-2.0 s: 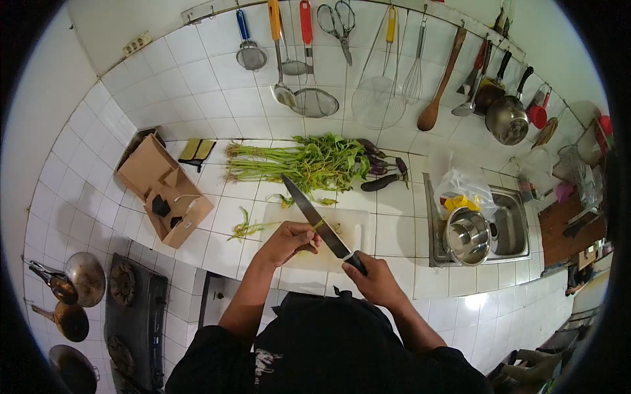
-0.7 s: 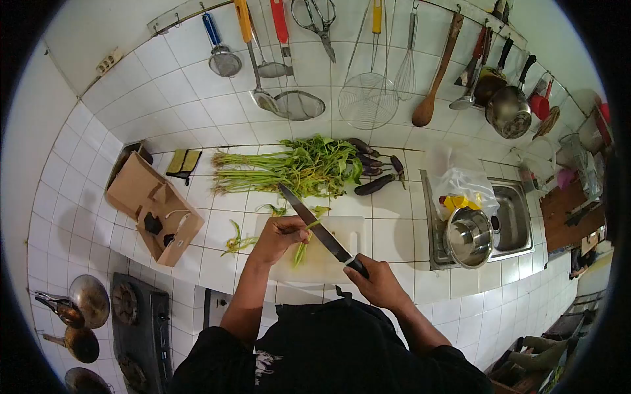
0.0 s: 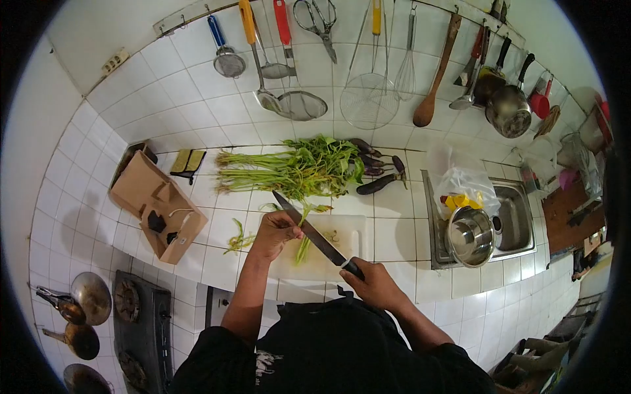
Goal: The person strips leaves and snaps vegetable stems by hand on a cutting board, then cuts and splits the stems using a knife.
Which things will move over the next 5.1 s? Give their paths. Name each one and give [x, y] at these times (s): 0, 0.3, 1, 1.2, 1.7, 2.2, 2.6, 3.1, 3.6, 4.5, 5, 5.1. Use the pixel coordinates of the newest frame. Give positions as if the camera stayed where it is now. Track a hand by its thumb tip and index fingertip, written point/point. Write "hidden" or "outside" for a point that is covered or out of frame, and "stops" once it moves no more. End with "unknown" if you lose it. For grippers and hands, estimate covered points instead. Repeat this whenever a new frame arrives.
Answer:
large black-handled kitchen knife: [319, 241] [319, 242] [320, 244] [319, 243] [319, 244] [318, 244] [320, 244] [317, 243] [323, 221] [345, 242] [338, 244] [336, 242]
short green vegetable stem: [301, 223] [301, 224] [305, 220] [301, 217] [303, 216] [303, 224] [309, 222] [313, 224] [305, 239] [300, 247] hidden hidden
left hand: [299, 229]/[293, 226] [300, 235]/[296, 231] [300, 232]/[297, 201] [299, 231]/[296, 202] [303, 233]/[298, 202] [299, 237]/[296, 206] [305, 233]/[302, 202] [309, 234]/[307, 207] [303, 246]/[299, 229] [295, 258]/[293, 245] stops
right hand: [344, 272]/[351, 277] [343, 275]/[350, 280] [343, 277]/[350, 283] [342, 277]/[350, 281] [340, 277]/[349, 282] [343, 278]/[352, 282] [341, 278]/[349, 284] [336, 275]/[344, 279] [340, 257]/[348, 265] [357, 275]/[362, 281] [349, 277]/[356, 284] [347, 273]/[354, 281]

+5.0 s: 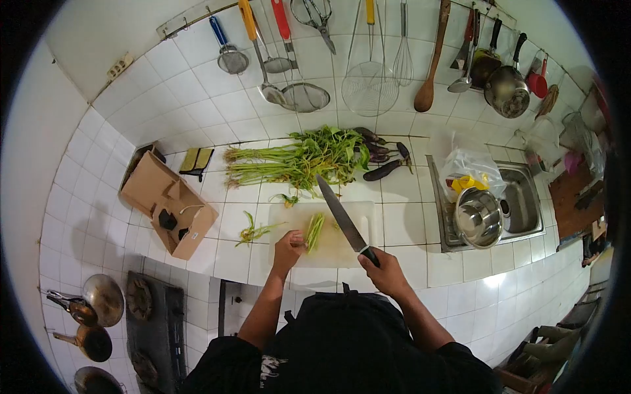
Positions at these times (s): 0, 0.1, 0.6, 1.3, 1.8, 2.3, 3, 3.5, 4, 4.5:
large black-handled kitchen knife: [347, 226] [346, 224] [333, 214] [316, 219] [338, 219] [342, 221] [338, 227] [328, 223] [327, 244] [334, 252]
small bunch of cut green stems: [314, 232] [314, 232] [314, 232] [314, 232] [314, 232] [312, 225] [282, 218] stops
thin stalk with a narrow leaf: [265, 229] [265, 229] [265, 224] [240, 206] [246, 245] stops
long thin green vegetable stem: hidden hidden hidden hidden hidden hidden [262, 209] [220, 183] [301, 237] [315, 237]
left hand: [306, 245]/[301, 232] [303, 243]/[300, 231] [276, 229]/[275, 222] [230, 191]/[230, 189] [291, 220]/[283, 209] [311, 233]/[308, 221] [262, 216]/[260, 210] [229, 192]/[227, 190] [301, 241]/[299, 238] [311, 243]/[312, 239]
right hand: [359, 258]/[367, 266] [358, 254]/[365, 263] [342, 247]/[351, 257] [323, 254]/[330, 265] [342, 252]/[348, 266] [347, 254]/[352, 266] [342, 260]/[348, 272] [332, 260]/[338, 274] [332, 270]/[342, 276] [342, 277]/[352, 280]

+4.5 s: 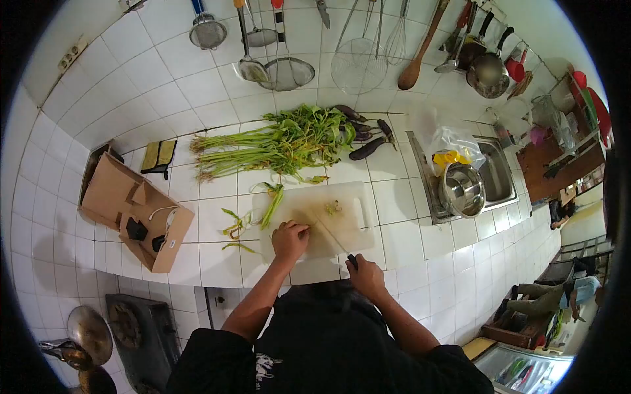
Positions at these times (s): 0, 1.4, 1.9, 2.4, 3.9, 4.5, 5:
large black-handled kitchen knife: [333, 238] [334, 240] [324, 227] [333, 238] [329, 239] [321, 231] [332, 228]
right hand: [348, 263]/[357, 264] [347, 263]/[356, 264] [340, 250]/[347, 249] [347, 262]/[355, 261] [341, 262]/[350, 261] [336, 257]/[344, 256] [347, 255]/[355, 254]

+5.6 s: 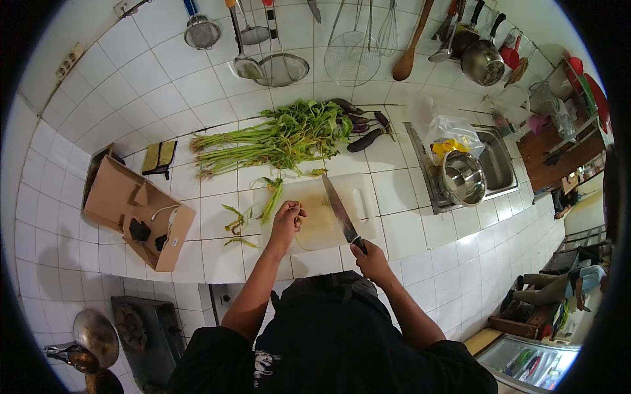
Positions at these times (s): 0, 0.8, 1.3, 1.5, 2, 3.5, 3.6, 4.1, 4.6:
large black-handled kitchen knife: [343, 218] [350, 214] [368, 209] [372, 217] [377, 197] [382, 193] [380, 193] [374, 194] [371, 200]
long thin green vegetable stem: [299, 208] [324, 194] [341, 190] [341, 200] [327, 201] [360, 189] [360, 189] [356, 190] [353, 192]
left hand: [299, 205]/[303, 206] [323, 199]/[328, 201] [332, 186]/[343, 192] [339, 195]/[339, 203] [334, 201]/[332, 201] [369, 190]/[372, 185] [369, 189]/[370, 188] [365, 187]/[366, 184] [360, 192]/[356, 195]
right hand: [351, 247]/[358, 255] [377, 247]/[390, 246] [391, 236]/[397, 247] [392, 239]/[395, 248] [394, 221]/[398, 232] [409, 229]/[416, 234] [409, 229]/[415, 234] [405, 228]/[412, 232] [404, 232]/[412, 232]

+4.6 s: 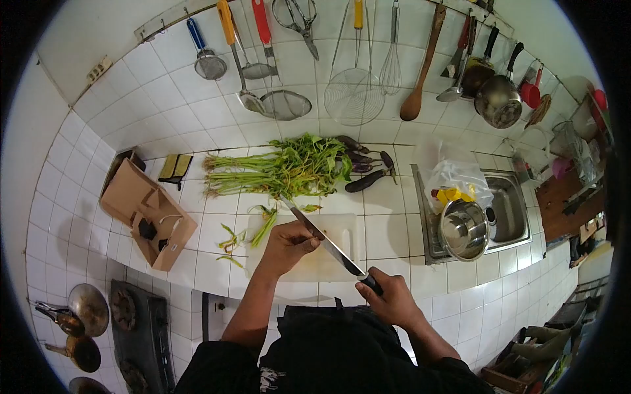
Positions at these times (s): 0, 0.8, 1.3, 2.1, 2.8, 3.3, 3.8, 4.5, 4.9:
large black-handled kitchen knife: [332, 249] [337, 246] [336, 246] [340, 247] [325, 253] [325, 254] [327, 261] [320, 260] [328, 255]
left hand: [317, 241]/[317, 242] [320, 244]/[317, 241] [318, 242]/[317, 236] [318, 243]/[318, 238] [304, 245]/[301, 237] [309, 251]/[307, 243] [307, 251]/[306, 244] [296, 248]/[294, 231] [298, 249]/[294, 231]
right hand: [358, 286]/[369, 288] [362, 281]/[368, 286] [363, 280]/[369, 286] [365, 281]/[374, 289] [354, 285]/[363, 285] [355, 288]/[364, 290] [354, 293]/[363, 295] [350, 295]/[356, 296] [356, 292]/[363, 295]

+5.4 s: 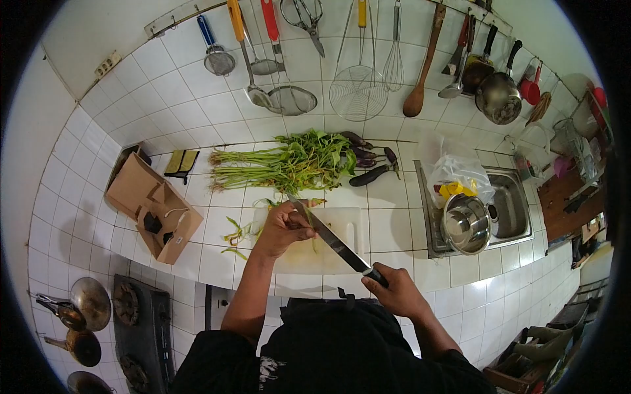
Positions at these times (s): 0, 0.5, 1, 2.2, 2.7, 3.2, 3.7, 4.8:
large black-handled kitchen knife: [336, 244] [339, 245] [333, 248] [339, 242] [335, 250] [334, 250] [334, 251] [330, 257]
long thin green vegetable stem: [311, 223] [315, 218] [311, 214] [317, 214] [313, 217] [314, 219] [317, 223] [307, 240]
left hand: [312, 236]/[311, 205] [314, 232]/[310, 228] [310, 227]/[303, 204] [315, 229]/[310, 226] [307, 231]/[306, 213] [307, 234]/[309, 203] [307, 241]/[309, 205] [305, 245]/[300, 213]
right hand: [365, 279]/[371, 283] [366, 281]/[372, 286] [360, 284]/[366, 287] [364, 280]/[370, 288] [361, 285]/[369, 288] [361, 284]/[365, 288] [363, 285]/[367, 288] [357, 285]/[360, 290]

